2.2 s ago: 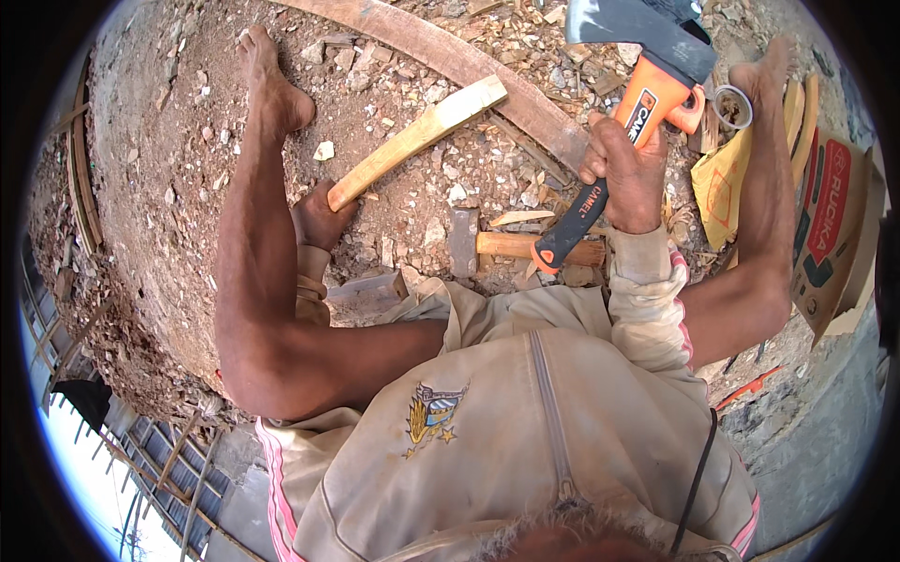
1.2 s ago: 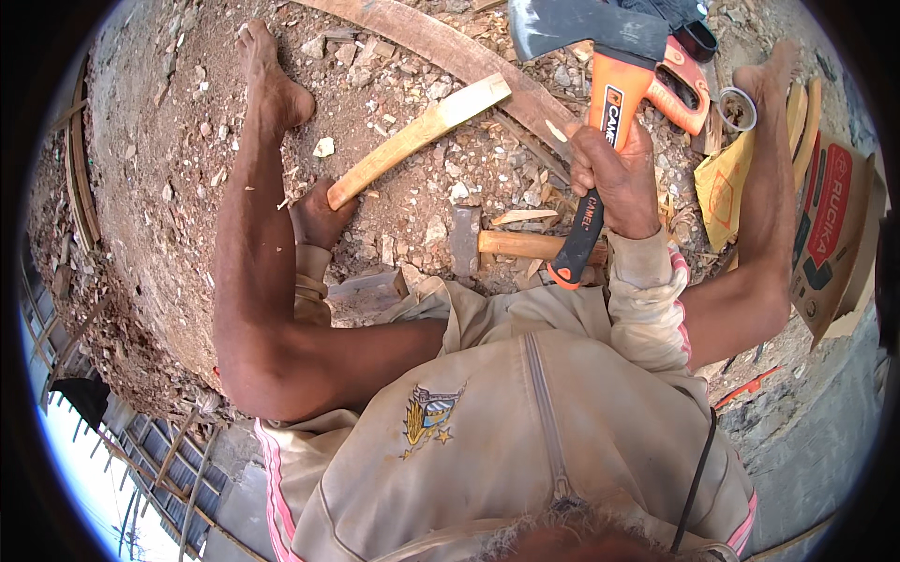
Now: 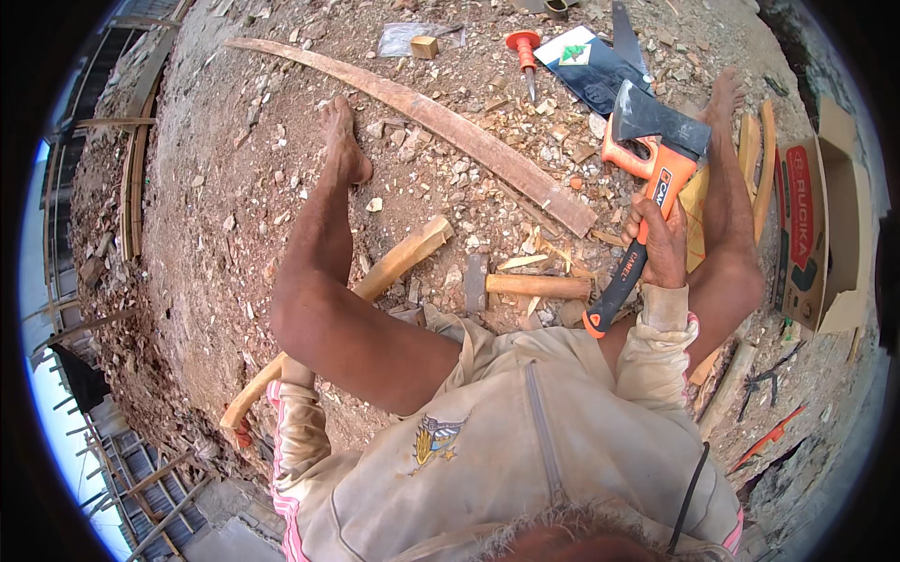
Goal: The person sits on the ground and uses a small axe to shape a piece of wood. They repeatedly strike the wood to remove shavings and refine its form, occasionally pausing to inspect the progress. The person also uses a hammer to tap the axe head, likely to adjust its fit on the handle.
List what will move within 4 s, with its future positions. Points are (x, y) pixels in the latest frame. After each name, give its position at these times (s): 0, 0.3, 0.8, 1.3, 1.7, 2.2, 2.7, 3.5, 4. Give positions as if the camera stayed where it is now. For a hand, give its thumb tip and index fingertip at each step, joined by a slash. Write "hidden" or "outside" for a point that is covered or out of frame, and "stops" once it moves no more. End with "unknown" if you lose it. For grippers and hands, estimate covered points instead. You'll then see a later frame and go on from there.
orange and black axe: (661, 190) (645, 225) (616, 265) (630, 237) (725, 286) (549, 300) (654, 305) (705, 370) (705, 357)
curved pale wooden handle piece: (374, 284) (221, 321) (66, 148) (302, 25) (337, 123) (392, 198) (427, 177) (452, 168) (464, 163)
left hand: (351, 343)/(339, 326) (232, 321)/(214, 324) (107, 76)/(81, 107) (217, 56)/(227, 30) (338, 169)/(260, 116) (420, 218)/(357, 184) (445, 236)/(382, 192) (472, 236)/(425, 192) (480, 232)/(439, 188)
right hand: (637, 195)/(643, 193) (619, 235)/(625, 224) (596, 307)/(596, 282) (605, 278)/(603, 263) (602, 335)/(653, 268) (516, 345)/(540, 294) (562, 329)/(584, 315) (576, 358)/(593, 351) (577, 322)/(587, 325)

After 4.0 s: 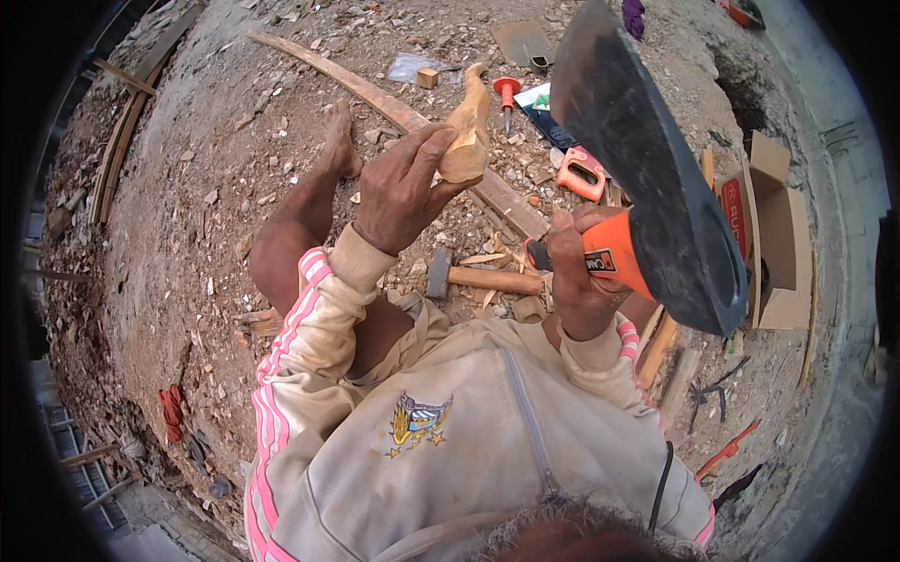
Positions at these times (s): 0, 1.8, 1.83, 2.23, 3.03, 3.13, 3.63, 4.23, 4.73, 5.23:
orange and black axe: (640, 239) (629, 261) (581, 221) (552, 200) (579, 204) (611, 243) (583, 226) (570, 231) (636, 181) (538, 153)
curved pale wooden handle piece: (470, 122) (483, 125) (485, 123) (480, 128) (482, 124) (481, 126) (476, 130) (469, 127) (445, 92) (450, 92)
left hand: (468, 178)/(452, 131) (477, 193)/(473, 144) (478, 192)/(475, 141) (478, 194)/(477, 146) (476, 200)/(479, 153) (475, 197)/(475, 149) (478, 201)/(469, 156) (469, 194)/(459, 154) (436, 137)/(414, 96) (447, 126)/(427, 84)
right hand: (541, 221)/(549, 222) (544, 228)/(556, 207) (541, 225)/(554, 202) (526, 221)/(530, 215) (536, 215)/(541, 199) (536, 226)/(541, 212) (531, 226)/(546, 227) (528, 232)/(536, 215) (531, 180)/(540, 168) (504, 172)/(511, 156)

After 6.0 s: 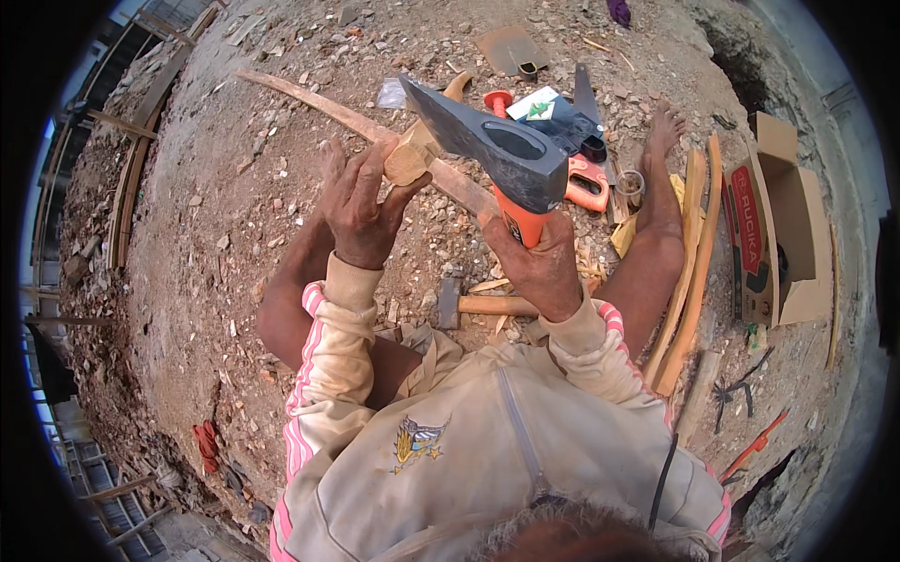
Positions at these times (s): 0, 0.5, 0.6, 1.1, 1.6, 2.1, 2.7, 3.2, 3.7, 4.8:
orange and black axe: (523, 197) (655, 252) (540, 209) (527, 209) (646, 262) (527, 203) (572, 229) (522, 203) (588, 218) (593, 237)
curved pale wooden handle piece: (420, 145) (434, 130) (428, 142) (428, 154) (443, 131) (445, 142) (451, 135) (444, 150) (448, 143) (448, 140)
left hand: (421, 179)/(392, 142) (431, 173)/(401, 136) (435, 173)/(404, 136) (432, 189)/(404, 153) (439, 179)/(412, 143) (446, 179)/(420, 143) (448, 186)/(424, 150) (450, 205)/(426, 166) stops
right hand: (488, 221)/(489, 202) (506, 222)/(511, 218) (503, 226)/(503, 220) (491, 231)/(496, 228) (527, 224)/(532, 221) (509, 215)/(509, 200) (515, 215)/(522, 194) (494, 224)/(497, 203) (530, 215)/(533, 210) (515, 225)/(527, 214)

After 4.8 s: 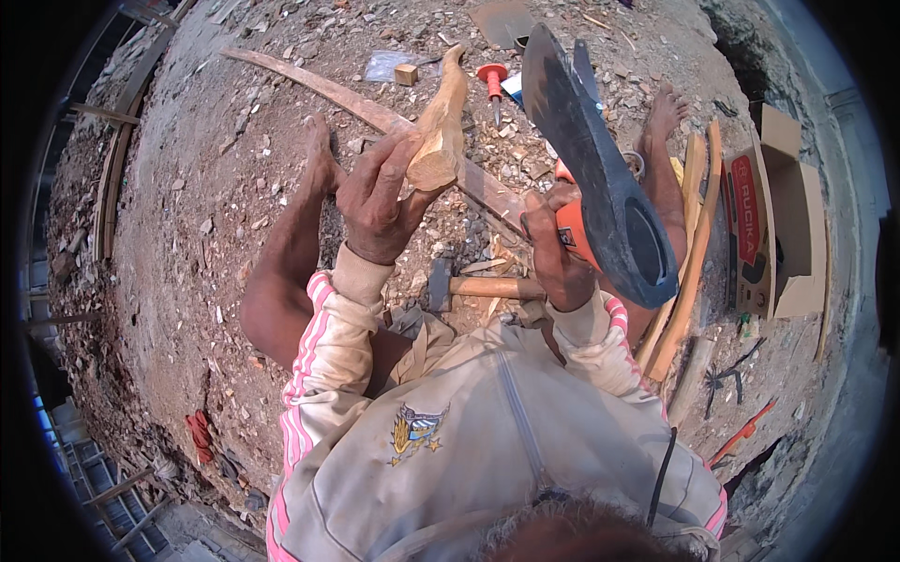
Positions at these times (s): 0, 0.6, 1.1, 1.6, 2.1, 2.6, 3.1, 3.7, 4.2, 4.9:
orange and black axe: (598, 225) (569, 125) (495, 101) (537, 120) (536, 157) (580, 206) (598, 251) (576, 212) (577, 232) (574, 247)
curved pale wooden handle piece: (444, 115) (400, 51) (389, 48) (393, 70) (422, 95) (440, 127) (451, 130) (456, 130) (462, 168) (477, 206)
left hand: (444, 179)/(418, 140) (395, 70)/(360, 50) (391, 66)/(355, 45) (391, 109)/(354, 84) (430, 130)/(395, 94) (448, 199)/(431, 156) (454, 201)/(443, 165) (460, 216)/(447, 180) (471, 255)/(444, 206) (482, 222)/(487, 232)
right hand: (515, 208)/(528, 197) (475, 131)/(480, 108) (475, 126)/(480, 124) (485, 146)/(490, 131) (494, 163)/(499, 152) (522, 215)/(533, 198) (513, 229)/(522, 219) (521, 228)/(531, 217) (531, 232)/(539, 236) (545, 245)/(551, 256)

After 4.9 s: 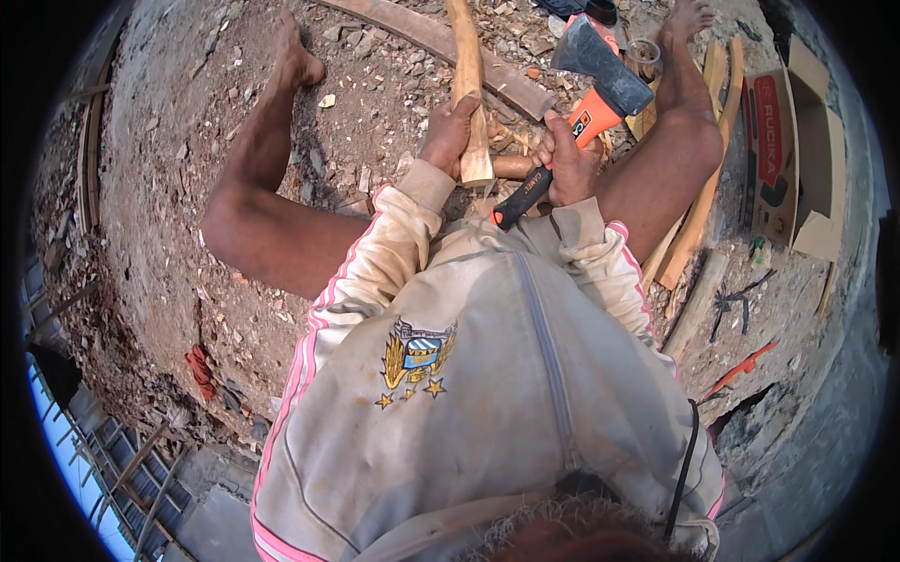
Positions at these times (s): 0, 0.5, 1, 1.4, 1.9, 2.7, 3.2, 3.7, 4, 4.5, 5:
orange and black axe: (584, 119) (579, 114) (558, 72) (541, 104) (558, 63) (593, 89) (554, 98) (568, 44) (551, 53) (566, 48) (530, 66)
curved pale wooden handle piece: (468, 77) (349, 54) (232, 65) (267, 61) (314, 52) (332, 69) (336, 69) (361, 80) stops
left hand: (475, 94)/(482, 106) (367, 67)/(375, 59) (245, 38)/(264, 42) (278, 38)/(286, 45) (319, 37)/(326, 42) (346, 52)/(348, 54) (365, 77)/(361, 54) (381, 86)/(370, 73) (375, 93)/(367, 84) stops
right hand: (549, 115)/(557, 128) (542, 110)/(551, 118) (540, 81)/(550, 72) (541, 115)/(551, 98) (539, 65)/(550, 60) (585, 76)/(578, 75) (545, 94)/(544, 91) (563, 26)/(559, 31) (535, 43)/(539, 47) (538, 38)/(544, 45) (512, 58)/(517, 61)

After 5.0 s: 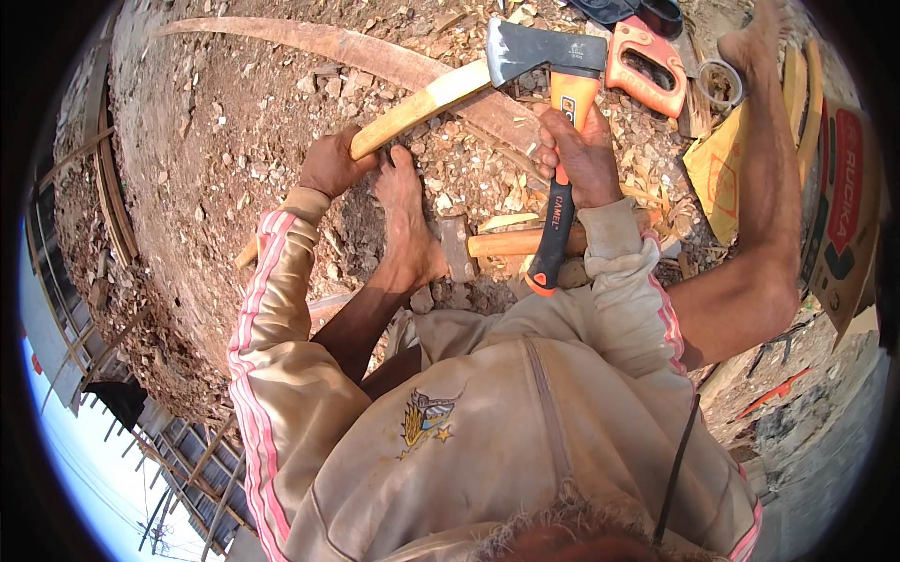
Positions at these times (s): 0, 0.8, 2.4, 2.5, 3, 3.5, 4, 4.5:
orange and black axe: (567, 119) (617, 104) (577, 117) (628, 101) (538, 139) (630, 100) (560, 123) (587, 102)
right hand: (541, 111)/(547, 109) (591, 91)/(594, 90) (552, 100)/(558, 103) (577, 92)/(587, 98) (522, 125)/(529, 123) (576, 92)/(586, 100) (539, 111)/(547, 113) (537, 107)/(547, 110)

